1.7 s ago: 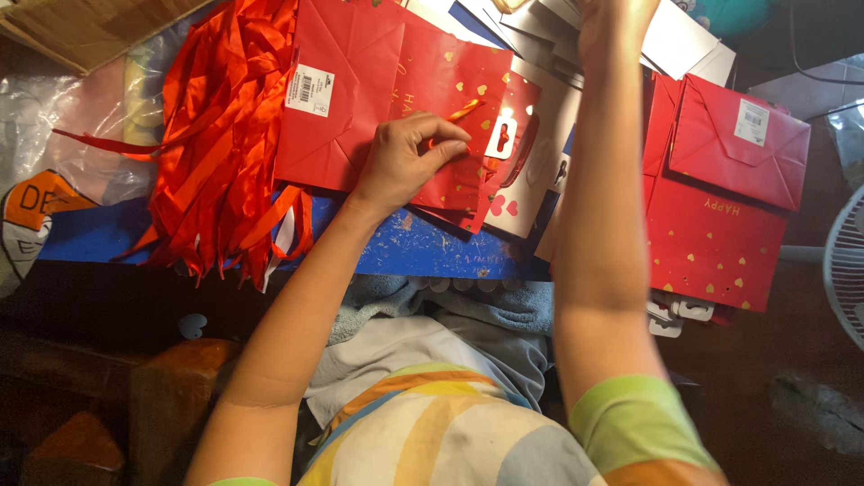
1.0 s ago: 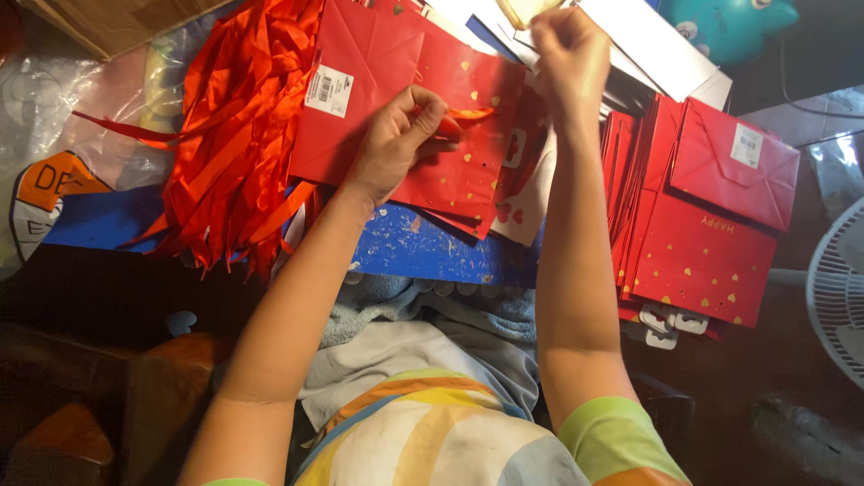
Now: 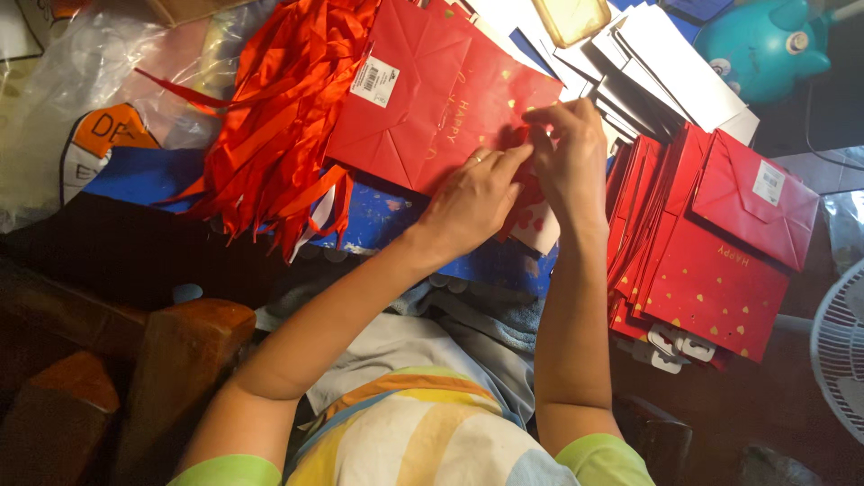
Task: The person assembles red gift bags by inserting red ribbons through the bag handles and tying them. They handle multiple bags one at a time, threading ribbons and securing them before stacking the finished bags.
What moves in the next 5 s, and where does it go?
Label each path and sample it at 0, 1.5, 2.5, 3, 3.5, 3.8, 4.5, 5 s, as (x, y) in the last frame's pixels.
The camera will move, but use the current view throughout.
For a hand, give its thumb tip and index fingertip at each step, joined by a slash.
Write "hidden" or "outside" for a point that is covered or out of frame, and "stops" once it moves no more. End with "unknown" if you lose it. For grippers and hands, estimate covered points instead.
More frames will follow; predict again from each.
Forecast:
red ribbon: (520, 142) (499, 189) stops
left hand: (514, 178)/(520, 152) (425, 128)/(408, 95) (432, 133)/(413, 98) (437, 132)/(417, 95) (441, 135)/(421, 91) (497, 75)/(488, 41) (510, 46)/(506, 49) (525, 55)/(525, 57)
right hand: (532, 128)/(527, 118) (450, 116)/(453, 103) (565, 48)/(573, 25) outside outside (562, 8)/outside (524, 39)/(524, 37) (550, 40)/(547, 43)

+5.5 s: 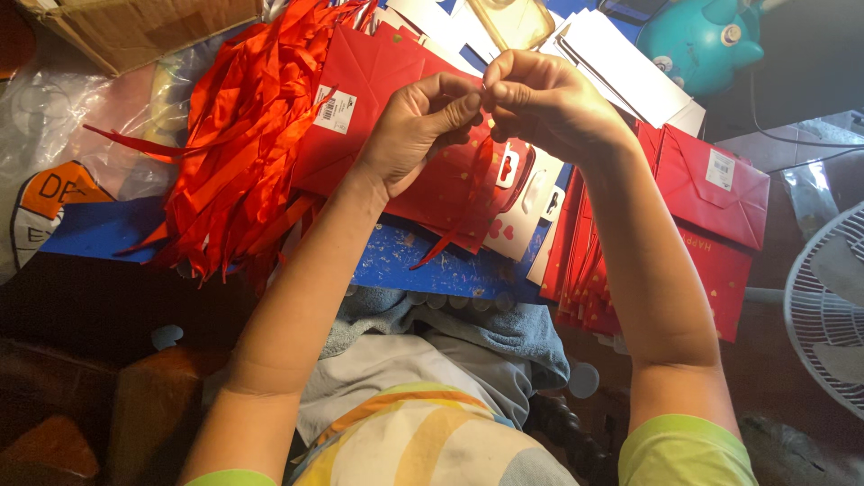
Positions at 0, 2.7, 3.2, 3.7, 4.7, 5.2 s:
red gift bag with gold hearts: (409, 135) (409, 135) (409, 135) (409, 132) (429, 144) (445, 159)
red ribbon: (467, 203) (467, 203) (467, 203) (463, 202) (442, 211) (470, 173)
left hand: (472, 101)/(478, 97) (455, 131)/(455, 116) (461, 132)/(463, 112) (470, 149)/(472, 125) (519, 162)/(511, 156) (516, 182)/(514, 180)

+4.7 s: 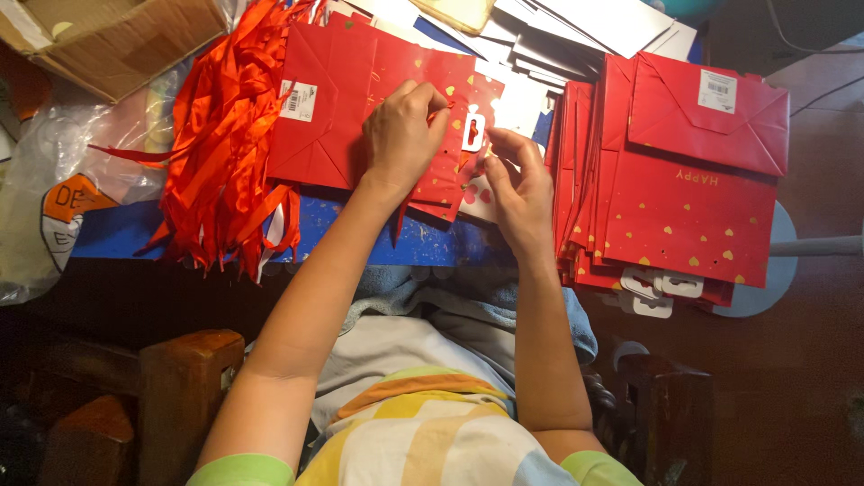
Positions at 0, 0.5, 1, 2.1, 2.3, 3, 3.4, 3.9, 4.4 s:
red gift bag with gold hearts: (378, 115) (393, 126) (395, 125) (397, 128) (396, 127) (391, 123) stops
red ribbon: (412, 182) (429, 139) (434, 128) (424, 122) (423, 120) (403, 232) (399, 221) stops
left hand: (449, 111)/(439, 106) (440, 129)/(439, 128) (432, 122)/(430, 123) (414, 115)/(417, 112) (411, 116)/(413, 114) (473, 132)/(470, 125) (457, 138)/(459, 138) (439, 126)/(438, 127) (461, 142)/(455, 141)
right hand: (489, 158)/(490, 134) (484, 148)/(489, 120) (465, 145)/(473, 133) (475, 142)/(475, 144) (476, 144)/(474, 144) (477, 147)/(477, 149) (473, 146)/(472, 147) stops

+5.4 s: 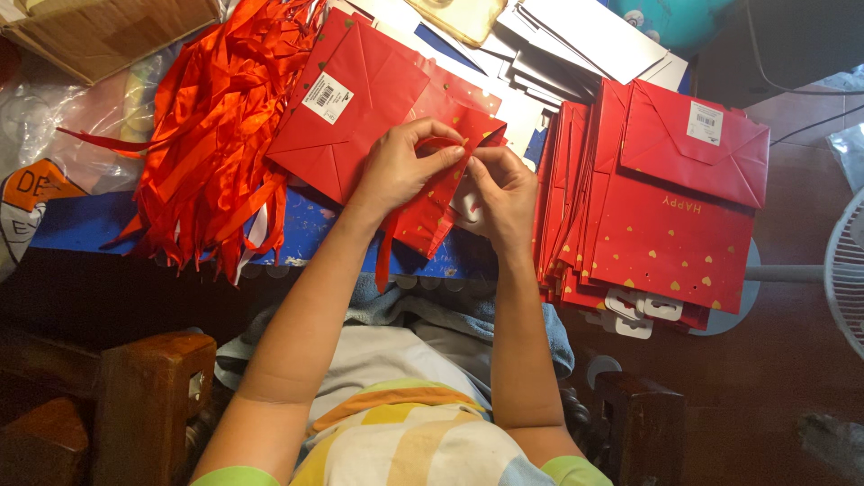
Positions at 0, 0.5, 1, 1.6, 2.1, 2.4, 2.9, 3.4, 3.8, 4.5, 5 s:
red gift bag with gold hearts: (386, 130) (386, 129) (386, 129) (386, 130) (388, 130) (384, 134) (384, 134) (384, 134) (384, 134) (382, 125) (466, 140)
red ribbon: (389, 229) (389, 229) (391, 233) (388, 236) (386, 230) (449, 186) (372, 199) hidden hidden hidden hidden
left hand: (459, 152)/(453, 143) (452, 145)/(447, 147) (457, 153)/(452, 146) (452, 147)/(445, 147) (439, 137)/(436, 139) (442, 182)/(447, 180) (271, 228)/(279, 219) (59, 213)/(12, 179) (302, 212)/(297, 191) (410, 189)/(416, 166) (423, 121)/(435, 103)
right hand: (470, 159)/(470, 157) (470, 160)/(470, 157) (469, 161)/(468, 158) (470, 158)/(471, 158) (469, 173)/(480, 147) (450, 198)/(469, 158) (501, 168)/(487, 152) (225, 2)/outside (402, 135)/(401, 107) (460, 203)/(453, 192) (443, 195)/(437, 185)

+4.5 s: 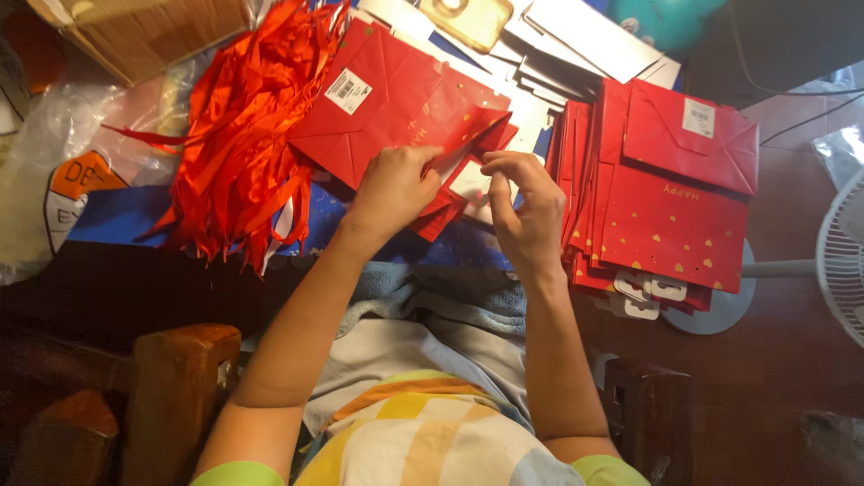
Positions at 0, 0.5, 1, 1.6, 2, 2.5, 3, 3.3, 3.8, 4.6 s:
red gift bag with gold hearts: (402, 121) (487, 127) (493, 131) (404, 89) (444, 105) (452, 119) (453, 113) (454, 127) (455, 124) (442, 138)
white cardboard insert: hidden hidden hidden (395, 195) (697, 50) (604, 57) (609, 41) stops
left hand: (438, 170)/(442, 150) (479, 82)/(488, 68) (437, 53)/(443, 46) outside (474, 192)/(492, 146) (546, 220)/(558, 159) (554, 197)/(560, 137) (458, 135)/(387, 48) (454, 138)/(410, 72) (441, 160)/(419, 100)
right hand: (489, 176)/(483, 166) (473, 171)/(466, 163) (450, 129)/(437, 110) (514, 172)/(492, 141) (692, 137)/(701, 127) (621, 93)/(613, 92) (628, 74)/(597, 71) (532, 110)/(555, 71) (465, 138)/(501, 78) (446, 148)/(463, 104)

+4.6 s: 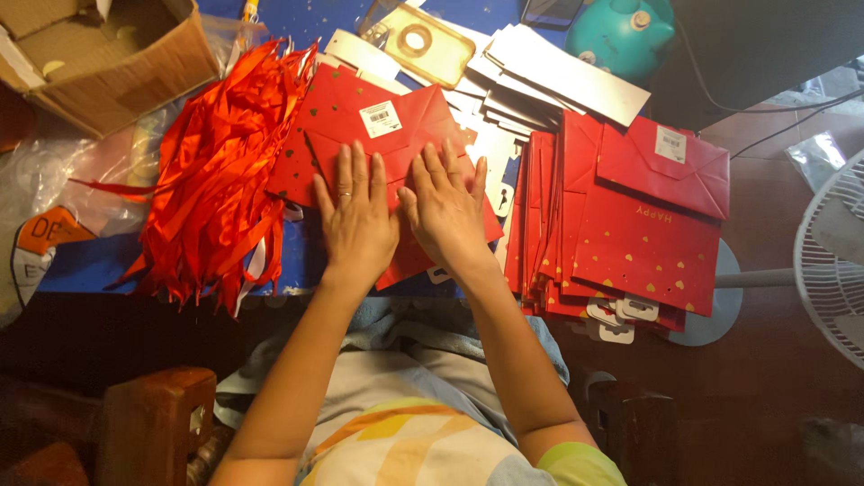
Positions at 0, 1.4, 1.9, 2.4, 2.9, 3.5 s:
red gift bag with gold hearts: (398, 182) (629, 162) (692, 201) (714, 198) (718, 199) (625, 199)
red gift bag with ribbon handles: (308, 142) (308, 142) (308, 142) (308, 142) (415, 157) (364, 165)
left hand: (401, 201)/(374, 146) (581, 290)/(603, 221) (633, 264)/(667, 215) (661, 272)/(676, 221) (504, 214)/(482, 151) (425, 219)/(410, 190)
right hand: (403, 190)/(418, 148) (681, 261)/(697, 218) (764, 249)/(791, 243) (756, 250)/(760, 244) (635, 239)/(653, 207) (464, 235)/(463, 204)

